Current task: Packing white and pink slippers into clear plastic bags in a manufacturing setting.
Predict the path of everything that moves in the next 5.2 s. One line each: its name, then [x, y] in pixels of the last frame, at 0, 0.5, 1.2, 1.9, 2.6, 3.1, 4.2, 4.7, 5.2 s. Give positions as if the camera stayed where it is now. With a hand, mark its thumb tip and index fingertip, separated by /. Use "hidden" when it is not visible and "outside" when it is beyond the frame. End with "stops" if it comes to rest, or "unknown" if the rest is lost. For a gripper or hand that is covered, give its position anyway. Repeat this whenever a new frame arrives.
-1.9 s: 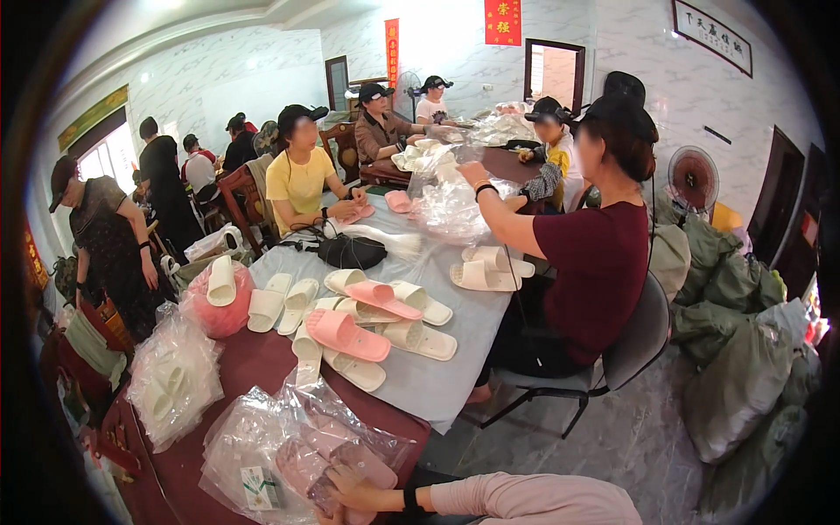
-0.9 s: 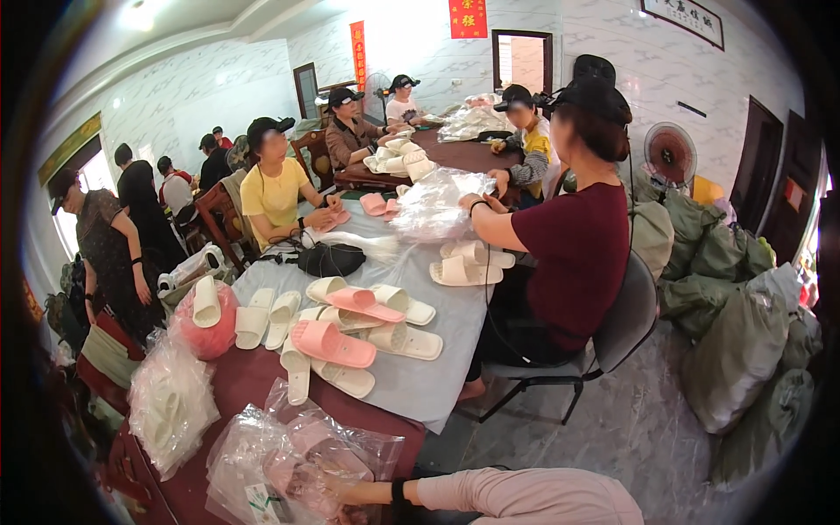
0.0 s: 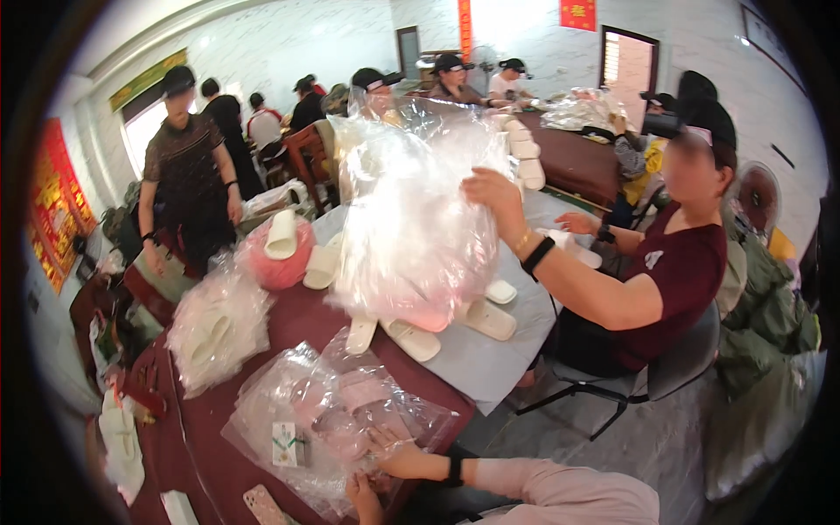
pink slippers in clear bag: [354, 413] [328, 447] [213, 432] [222, 448] stops
stack of clear plastic bags: [417, 217] [391, 352] [406, 361] [394, 364] [399, 363] [347, 359] [336, 427] [328, 426] [328, 426]
small white and green box: [286, 444] [286, 444] [286, 444] [286, 444] [286, 444] [289, 431] [264, 398] [277, 414] [277, 414]
left hand: [361, 473]/[362, 468] [282, 456]/[282, 439] [179, 456]/[176, 448] [369, 410]/[336, 400] [362, 395]/[348, 390] [302, 439]/[275, 430] [279, 411]/[253, 389] [336, 447]/[316, 422] [386, 471]/[371, 451]
right hand: [375, 469]/[368, 455] [426, 362]/[426, 352] [428, 321]/[456, 291] [425, 325]/[464, 302] [433, 348]/[431, 337] [396, 340]/[387, 321] [339, 393]/[352, 389] [381, 421]/[372, 391] [401, 428]/[398, 404]

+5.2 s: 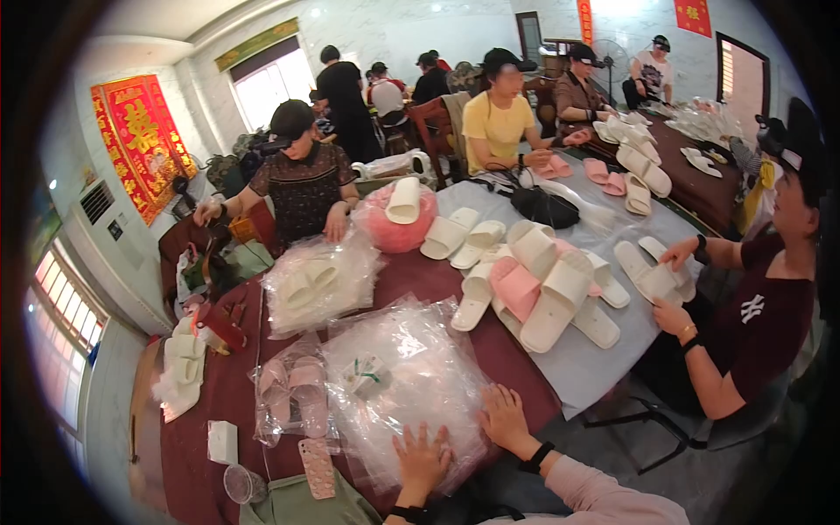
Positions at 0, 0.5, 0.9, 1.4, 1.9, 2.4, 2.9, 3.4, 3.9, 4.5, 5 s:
pink slippers in clear bag: [291, 391] [291, 391] [291, 391] [291, 391] [290, 393] [297, 383] [247, 492] outside outside hidden hidden
left hand: [451, 451]/[445, 428] [455, 450]/[448, 428] [403, 430]/[394, 412] [370, 404]/[352, 384] [358, 383]/[334, 358] [270, 404]/[259, 398] [164, 501]/[159, 484] outside outside outside outside/[359, 511]
right hand: [482, 413]/[487, 388] [487, 413]/[492, 389] [490, 411]/[492, 387] [494, 408]/[495, 386] [493, 409]/[495, 388] [493, 406]/[495, 385] [498, 404]/[497, 383] [497, 402]/[497, 381] [501, 404]/[502, 382] [488, 413]/[492, 391] [483, 414]/[488, 392]

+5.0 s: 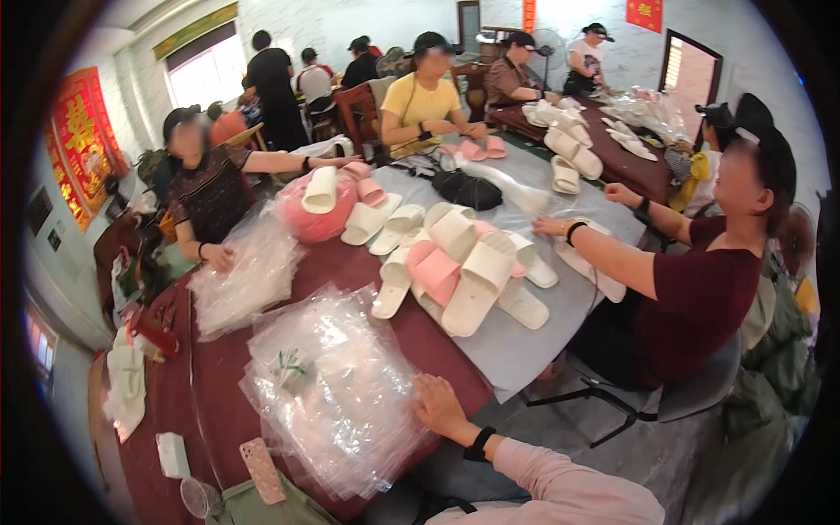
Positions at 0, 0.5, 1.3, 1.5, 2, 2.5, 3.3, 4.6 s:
small white and green box: [291, 369] [291, 369] [267, 357] [268, 350] [268, 351] [263, 356] stops
pair of white slippers: [470, 266] [470, 266] [470, 266] [470, 266] [470, 266] [470, 266] [474, 263] [443, 366]
left hand: outside/[312, 509] [292, 427]/[283, 416] [286, 363]/[255, 365] [283, 357]/[254, 366] [293, 363]/[255, 358] [382, 453]/[361, 426] [375, 452]/[361, 436] [376, 452]/[363, 433]
right hand: [416, 402]/[418, 378] [423, 398]/[422, 376] [423, 397]/[423, 377] [424, 397]/[424, 377] [420, 398]/[420, 379] [424, 394]/[422, 384] [444, 272]/[454, 258] [423, 374]/[428, 364]

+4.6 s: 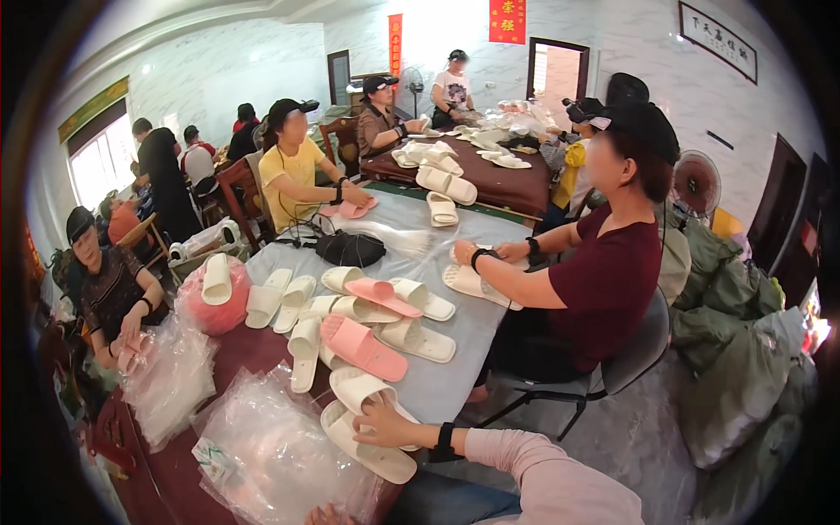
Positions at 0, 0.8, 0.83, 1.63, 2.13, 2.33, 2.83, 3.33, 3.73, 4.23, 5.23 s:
pair of white slippers: [369, 423] [378, 414] [377, 414] [379, 409] [393, 494] [394, 518] [376, 493] [365, 478] [343, 480] [316, 487] [315, 459]
single clear plastic bag: hidden hidden hidden hidden hidden [300, 478] [289, 484] [289, 479] [298, 470] [302, 473] [315, 450]
left hand: [348, 517]/[328, 504] [350, 516]/[332, 506] [350, 516]/[332, 505] [347, 509]/[339, 499] [345, 517]/[334, 499] [336, 508]/[330, 497] [308, 500]/[301, 487] [316, 504]/[302, 489] [335, 503]/[323, 487] [347, 507]/[330, 494] [344, 514]/[306, 512]
right hand: [357, 435]/[358, 424] [386, 423]/[381, 413] [385, 425]/[381, 414] [381, 407]/[380, 404] [409, 480]/[390, 478] [412, 504]/[392, 506] [395, 489]/[381, 484] [365, 487]/[363, 479] [337, 488]/[339, 480] [333, 493]/[319, 480] [339, 443]/[328, 437]

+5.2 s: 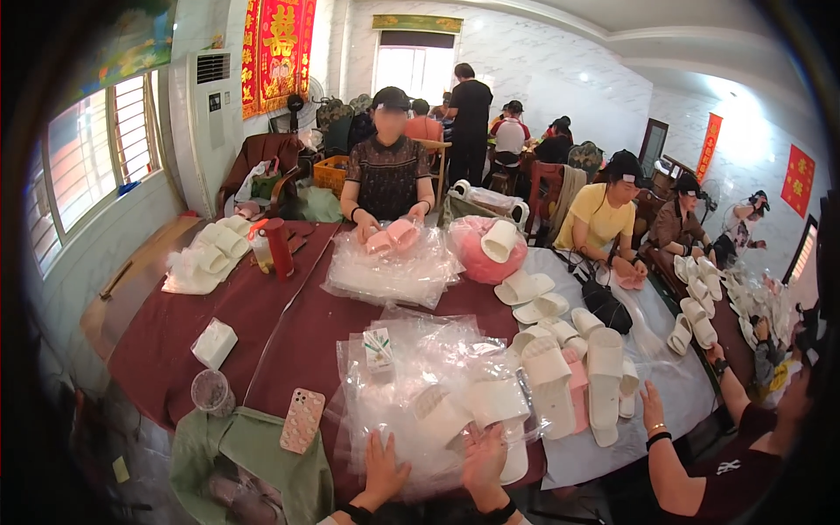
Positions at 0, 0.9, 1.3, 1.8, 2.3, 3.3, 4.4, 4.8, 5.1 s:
pair of white slippers: [472, 420] [465, 430] [472, 437] [466, 434] [469, 435] [483, 433] [494, 451] [487, 441] [488, 445]
single clear plastic bag: [466, 413] [465, 427] [470, 431] [463, 429] [465, 431] [474, 431] [490, 447] [482, 442] [480, 445]
left hand: [410, 465]/[390, 436] [435, 470]/[421, 442] [430, 466]/[433, 453] [440, 470]/[421, 449] [437, 471]/[419, 440] [421, 446]/[423, 430] [422, 450]/[422, 447] [435, 454]/[435, 455] [440, 460]/[440, 460]
right hand: [501, 427]/[489, 416] [489, 445]/[484, 431] [467, 461]/[478, 442] [480, 445]/[486, 433] [516, 451]/[536, 438] [531, 439]/[518, 452] [562, 440]/[553, 434] [468, 496]/[505, 434] [464, 483]/[488, 433]

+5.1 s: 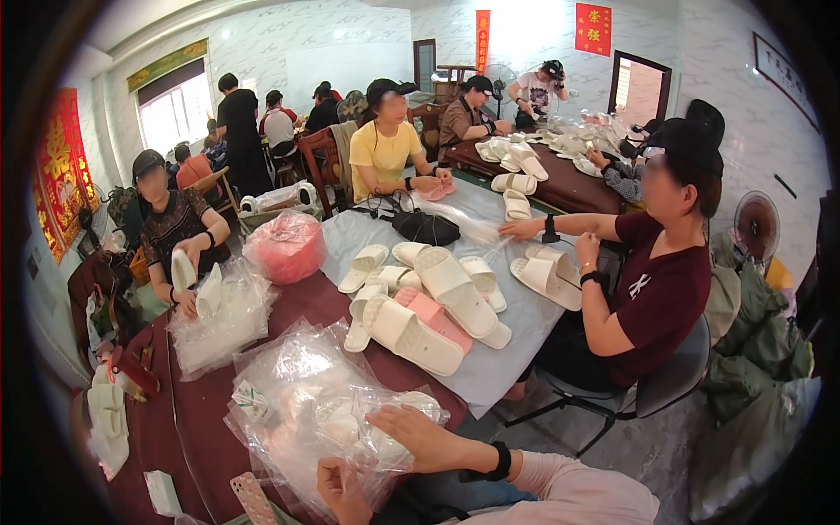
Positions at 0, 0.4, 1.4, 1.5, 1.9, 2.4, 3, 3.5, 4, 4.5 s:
pair of white slippers: [381, 427] [380, 424] [382, 416] [380, 416] [480, 360] [492, 289] [309, 480] hidden hidden hidden
single clear plastic bag: [374, 430] [374, 430] [377, 425] [378, 424] [489, 363] [524, 291] [331, 455] hidden hidden hidden
left hand: [351, 466]/[350, 467] [358, 466]/[358, 468] [371, 473]/[363, 467] [368, 474]/[354, 462] [380, 477]/[377, 462] [381, 481]/[380, 466] outside outside outside outside
right hand: [397, 467]/[371, 417] [390, 469]/[369, 420] [399, 467]/[378, 445] [400, 453]/[383, 436] [479, 380]/[477, 360] [567, 306]/[563, 292] [362, 446]/[352, 446] outside outside outside

